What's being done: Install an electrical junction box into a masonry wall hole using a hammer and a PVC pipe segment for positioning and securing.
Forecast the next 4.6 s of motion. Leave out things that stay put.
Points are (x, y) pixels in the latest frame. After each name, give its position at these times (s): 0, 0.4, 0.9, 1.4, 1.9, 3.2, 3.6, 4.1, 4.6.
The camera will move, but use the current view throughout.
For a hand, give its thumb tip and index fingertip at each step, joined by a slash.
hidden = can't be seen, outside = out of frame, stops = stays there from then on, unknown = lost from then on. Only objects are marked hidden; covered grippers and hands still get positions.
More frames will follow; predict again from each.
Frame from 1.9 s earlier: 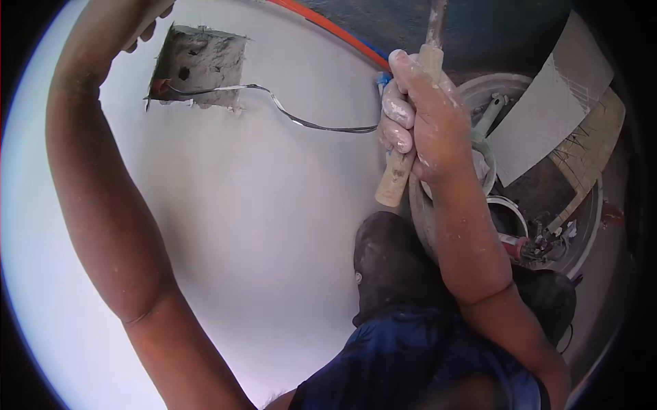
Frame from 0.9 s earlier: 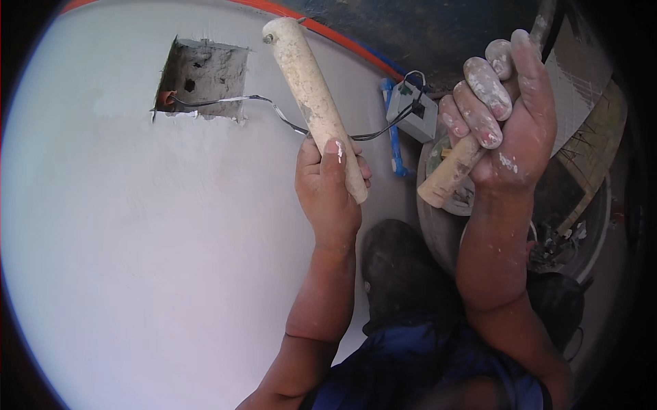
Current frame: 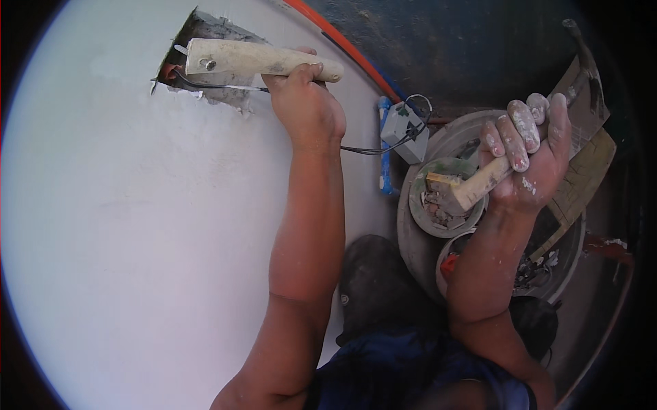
claw hammer: (554, 121) (554, 115) (548, 111) (351, 54) (308, 37) (376, 17) (482, 23) (458, 60) (412, 78)
cream PVC pipe segment with nail: (265, 59) (255, 51) (238, 19) (246, 25) (243, 27) (299, 18) (322, 41) outside (195, 19)
left hand: (310, 67)/(286, 52) (284, 35)/(282, 34) outside (264, 1)/(275, 2) (264, 4)/(276, 7) (321, 1)/outside outside outside/(151, 2) (164, 21)/(166, 4)
right hand: (560, 102)/(546, 125) (563, 105)/(547, 122) (552, 90)/(534, 106) (361, 42)/(375, 29) (321, 16)/(325, 3) (368, 38)/(387, 40) (466, 9)/(453, 50) (453, 69)/(428, 106) (399, 87)/(380, 123)

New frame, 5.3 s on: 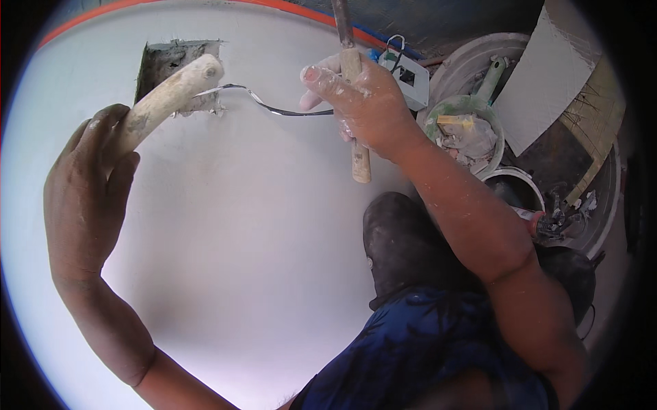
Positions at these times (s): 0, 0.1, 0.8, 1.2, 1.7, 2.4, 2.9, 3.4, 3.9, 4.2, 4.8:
claw hammer: (347, 41) (359, 39) (361, 40) (310, 20) (250, 84) (227, 59) (220, 52) (330, 76) outside outside outside
cream PVC pipe segment with nail: (152, 109) (119, 127) (122, 125) (116, 120) (120, 121) (124, 117) (123, 119) (133, 116) (131, 99) (211, 105) (214, 58)
left hand: (119, 154)/(117, 111) (91, 172)/(90, 131) (105, 153)/(102, 126) (101, 149)/(97, 125) (104, 146)/(100, 126) (105, 152)/(103, 124) (105, 155)/(100, 127) (112, 149)/(105, 125) (140, 127)/(127, 116) (238, 105)/(223, 113) (224, 36)/(227, 41)
right hand: (302, 80)/(315, 85) (314, 69)/(326, 85) (326, 65)/(342, 91) (272, 45)/(302, 49) (251, 70)/(267, 57) (255, 50)/(264, 42) (253, 35)/(260, 30) (320, 87)/(327, 78) (341, 6)/(361, 41) outside/(355, 32) outside/(388, 25)

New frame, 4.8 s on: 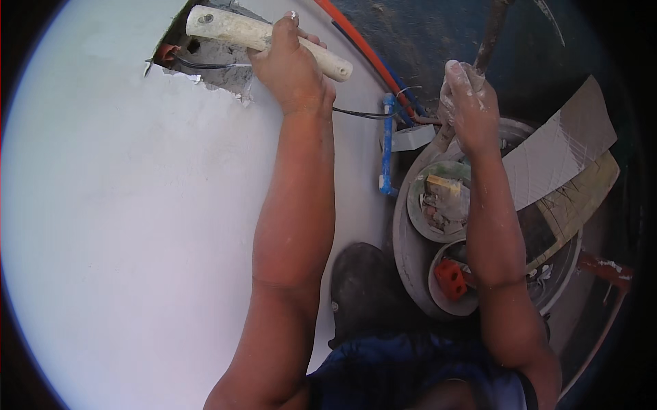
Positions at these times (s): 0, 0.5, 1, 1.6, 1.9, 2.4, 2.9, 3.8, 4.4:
claw hammer: (480, 64) (486, 73) (470, 63) outside (318, 6) (332, 28) (312, 21) (381, 26) (540, 54)
cream PVC pipe segment with nail: (267, 38) (246, 27) (244, 19) (209, 22) (250, 15) (243, 20) (243, 17) (262, 5) (394, 154)
left hand: (293, 21)/(289, 27) (262, 9)/(262, 11) (263, 1)/(261, 4) (272, 2)/(277, 5) outside/(293, 4) (260, 2)/(272, 4) (267, 0)/(276, 9) (328, 8)/outside (417, 159)/(408, 152)
right hand: (447, 61)/(447, 90) (455, 73)/(458, 94) (436, 74)/(443, 87) outside outside (312, 5)/outside (330, 6)/outside (363, 26)/(375, 17) (510, 49)/(512, 66)

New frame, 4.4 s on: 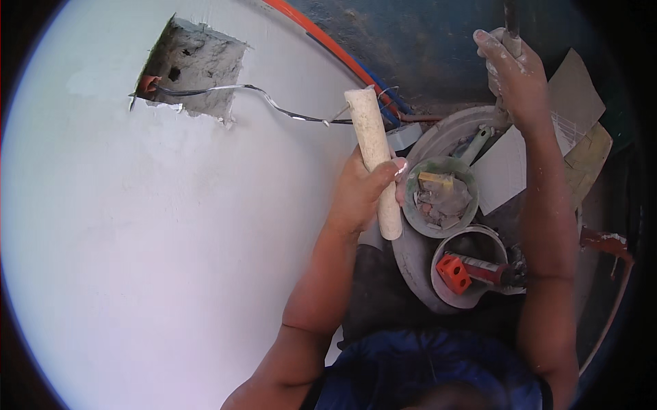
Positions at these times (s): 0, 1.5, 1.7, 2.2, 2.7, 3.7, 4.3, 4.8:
claw hammer: (511, 36) (449, 53) (485, 38) (487, 34) (460, 41) (343, 32) (338, 38) (311, 45)
cream PVC pipe segment with nail: (376, 159) (390, 146) (288, 68) (279, 47) (275, 52) (268, 49) stops
left hand: (398, 161)/(390, 155) (410, 152)/(392, 136) (303, 51)/(304, 62) (283, 35)/(281, 47) (286, 44)/(270, 56) (285, 45)/(274, 58) (284, 40)/(274, 53) (284, 40)/(282, 55)
right hand: (479, 36)/(485, 53) (425, 79)/(420, 69) (467, 42)/(451, 43) (470, 41)/(456, 44) (450, 52)/(438, 62) (339, 55)/(354, 63) (335, 55)/(344, 76) (312, 55)/(329, 66)

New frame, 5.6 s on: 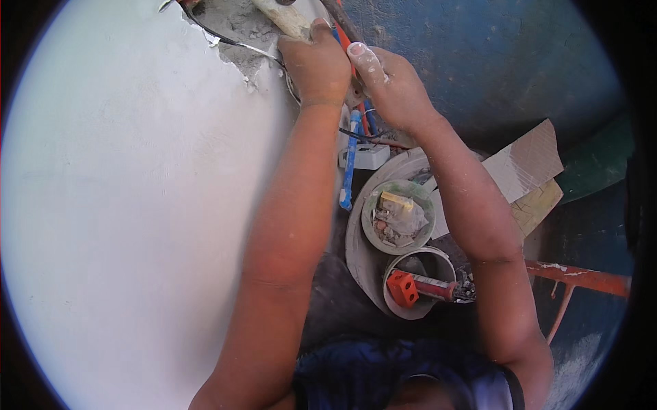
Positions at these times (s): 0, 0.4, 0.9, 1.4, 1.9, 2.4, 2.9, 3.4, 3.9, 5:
claw hammer: (352, 36) (467, 91) (482, 88) (468, 94) (468, 96) (486, 96) (436, 41) (359, 0) (483, 173) (469, 249)
cream PVC pipe segment with nail: (296, 26) (372, 69) (336, 38) (426, 146) (415, 105) outside outside outside (406, 173) (392, 227)
left hand: (318, 25)/(305, 40) (385, 60)/(364, 64) (325, 21)/(330, 34) (429, 159)/(409, 133) (398, 123)/(366, 87) (307, 7)/(259, 3) (302, 11)/(273, 10) (309, 7)/(278, 7) (393, 179)/(375, 162) (389, 202)/(379, 189)
right hand: (366, 48)/(362, 74) (464, 98)/(445, 132) (476, 102)/(458, 130) (450, 111)/(435, 100) (450, 109)/(435, 105) (463, 101)/(448, 99) (402, 47)/(399, 60) (336, 13)/(352, 29) (483, 199)/(487, 203) (377, 173)/(385, 152)

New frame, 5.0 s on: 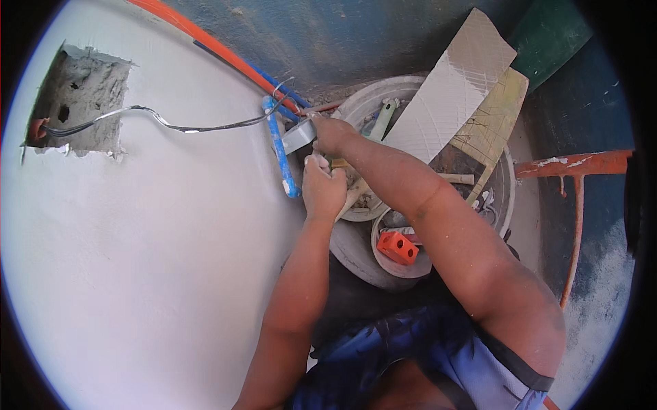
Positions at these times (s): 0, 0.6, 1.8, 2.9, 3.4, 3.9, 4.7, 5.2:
cream PVC pipe segment with nail: (347, 197) (360, 191) stops
light gray junction box: (299, 135) (331, 119) (362, 106) (381, 78) (361, 77) (252, 86) (253, 172) (268, 172)
black and white electrical wires: (180, 129) (201, 105) (251, 39) (191, 144) (182, 143) (189, 102) (185, 184) (175, 185)
left hand: (337, 170)/(322, 161) (325, 69)/(322, 48) (341, 6)/(364, 10) (381, 149)/(332, 89) (379, 129)/(336, 91) (313, 126)/(271, 106) (297, 198)/(251, 182) (305, 201)/(267, 183)
right hand: (317, 145)/(317, 121) (346, 135)/(343, 109) (386, 122)/(374, 91) (393, 42)/(371, 25) (369, 87)/(370, 51) (388, 89)/(383, 74) (114, 129)/(114, 117) (118, 135)/(123, 123)

